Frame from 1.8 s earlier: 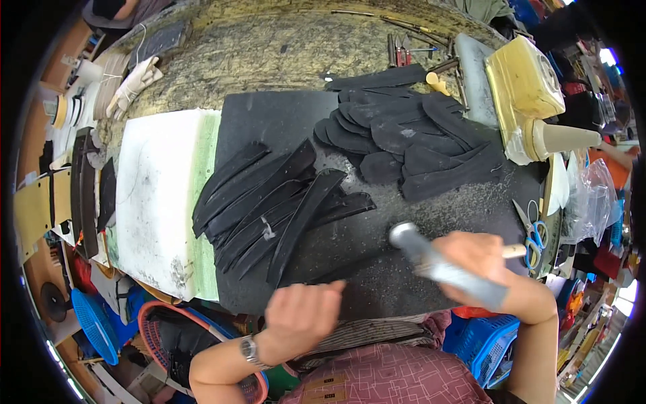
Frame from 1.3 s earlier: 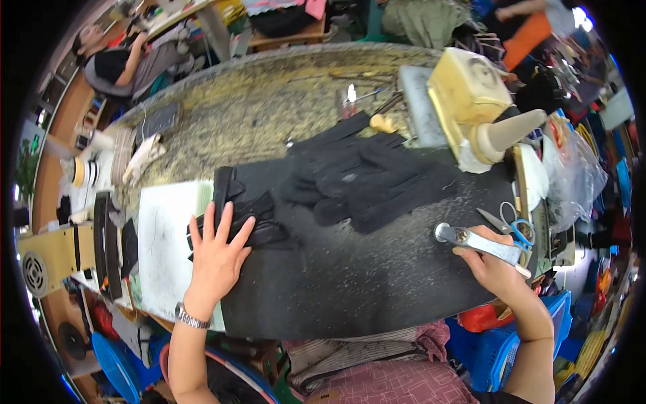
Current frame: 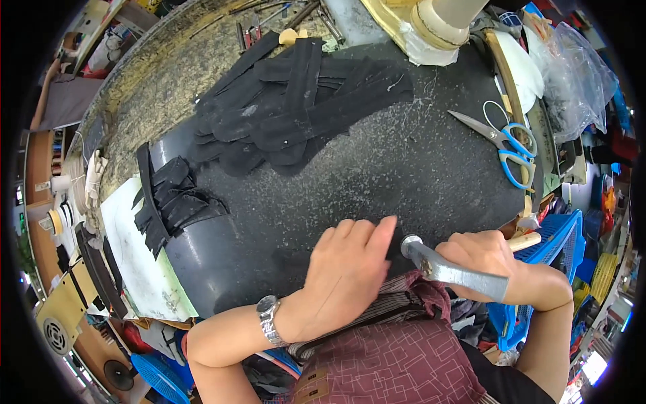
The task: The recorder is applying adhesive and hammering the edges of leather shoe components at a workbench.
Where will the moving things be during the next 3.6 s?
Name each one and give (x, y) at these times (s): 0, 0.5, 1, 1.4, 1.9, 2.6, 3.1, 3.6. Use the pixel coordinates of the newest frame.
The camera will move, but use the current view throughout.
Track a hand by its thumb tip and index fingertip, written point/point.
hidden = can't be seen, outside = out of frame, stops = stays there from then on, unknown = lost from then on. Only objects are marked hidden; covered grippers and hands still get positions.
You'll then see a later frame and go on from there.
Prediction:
metal hammer with wooden handle: (456, 273) (469, 271) (464, 272) (442, 274) (423, 284) (362, 300) (332, 303) (333, 251)
black leather strip: (353, 265) (349, 261) (344, 264) (345, 263) (344, 269) (319, 279) (302, 286) (301, 262)
left hand: (384, 257)/(394, 223) (373, 269)/(394, 249) (378, 270)/(389, 246) (357, 284)/(365, 257) (334, 289)/(344, 266) (291, 299)/(289, 277) (281, 305)/(278, 281) (295, 288)/(285, 271)
right hand: (445, 275)/(446, 258) (457, 285)/(451, 253) (453, 271)/(450, 247) (440, 271)/(433, 254) (420, 280)/(405, 261) (370, 293)/(347, 275) (336, 296)/(313, 277) (326, 260)/(310, 247)

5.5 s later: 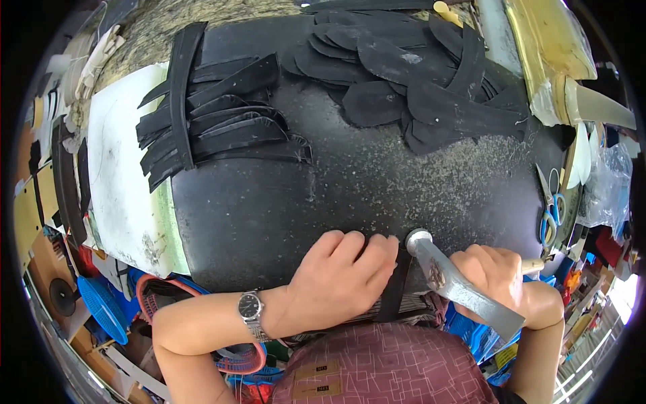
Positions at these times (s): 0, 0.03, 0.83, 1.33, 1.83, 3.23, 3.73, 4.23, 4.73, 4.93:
metal hammer with wooden handle: (461, 287) (465, 288) (469, 282) (449, 296) (466, 288) (489, 292) (477, 295) (470, 291) (451, 285) (438, 290)
black leather strip: (396, 281) (399, 281) (397, 286) (406, 280) (401, 282) (452, 271) (436, 274) (415, 275) (384, 278) (371, 280)
left hand: (371, 273)/(391, 248) (373, 273)/(393, 248) (380, 280)/(395, 257) (392, 279)/(396, 260) (387, 282)/(397, 264) (421, 272)/(440, 251) (404, 281)/(418, 255) (375, 284)/(395, 258) (351, 293)/(360, 264) (341, 295)/(346, 264)
right hand: (451, 288)/(449, 260) (454, 290)/(452, 261) (456, 292)/(451, 256) (454, 289)/(451, 264) (455, 288)/(450, 258) (487, 288)/(491, 269) (480, 290)/(481, 271) (467, 291)/(464, 266) (446, 292)/(438, 266) (437, 291)/(427, 267)

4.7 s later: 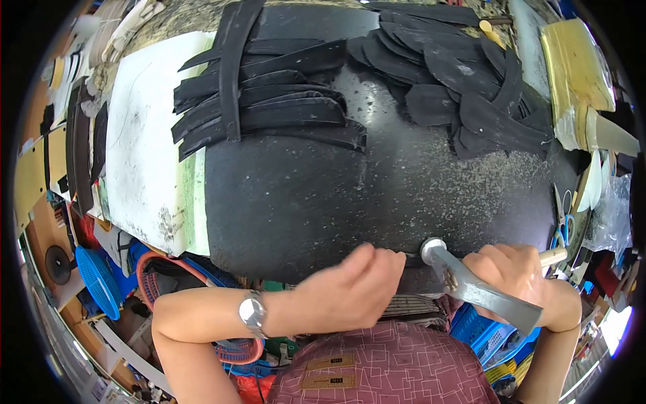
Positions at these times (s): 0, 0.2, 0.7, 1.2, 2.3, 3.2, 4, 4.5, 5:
metal hammer with wooden handle: (474, 289) (463, 293) (449, 289) (426, 309) (531, 262) (524, 278) (511, 301) (517, 294) (504, 271)
black leather strip: (414, 277) (402, 278) (378, 279) (401, 273) (298, 153) (276, 151) stops
black leather strip: (505, 126) (505, 126) (505, 126) (505, 126) (505, 126) (442, 265) (426, 265) (429, 259) hidden
left hand: (378, 289)/(391, 261) (367, 291)/(378, 260) (359, 283)/(366, 266) (357, 295)/(365, 270) (275, 219)/(283, 198) (419, 264)/(424, 257) (447, 275)/(467, 261) (453, 296)/(465, 275) (442, 277)/(447, 259)
right hand: (468, 295)/(465, 269) (460, 294)/(456, 269) (439, 292)/(436, 269) (432, 297)/(421, 273) (506, 258)/(522, 250) (510, 283)/(515, 271) (504, 306)/(511, 280) (499, 285)/(507, 280) (497, 268)/(495, 264)

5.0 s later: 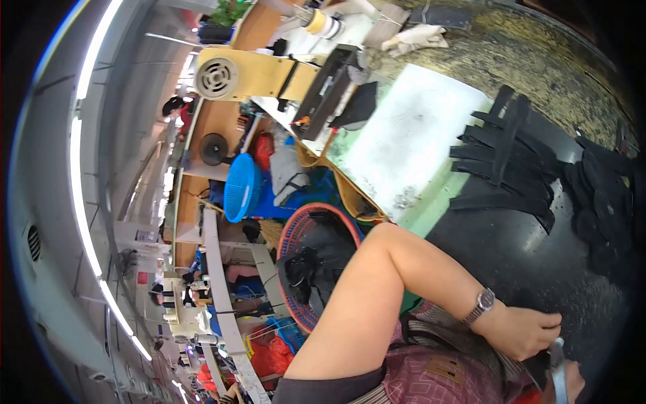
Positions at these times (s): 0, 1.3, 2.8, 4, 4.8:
metal hammer with wooden handle: (558, 372) (525, 349) (560, 367) (534, 371) (539, 365)
black leather strip: hidden (502, 316) (540, 326) (514, 336) (525, 339)
left hand: (524, 348)/(534, 336) (481, 307)/(499, 295) (510, 318)/(532, 327) (519, 322)/(538, 316) (510, 330)/(531, 323)
right hand: (556, 366)/(556, 363) (523, 348)/(533, 329) (538, 366)/(551, 362) (526, 373)/(539, 358) (538, 366)/(551, 350)

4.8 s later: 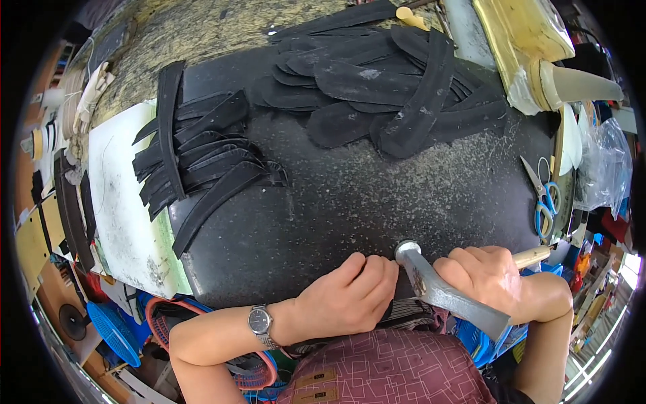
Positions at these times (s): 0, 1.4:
left hand: (372, 289)/(390, 266) (382, 291)/(383, 276)
right hand: (446, 292)/(446, 273) (442, 298)/(433, 275)

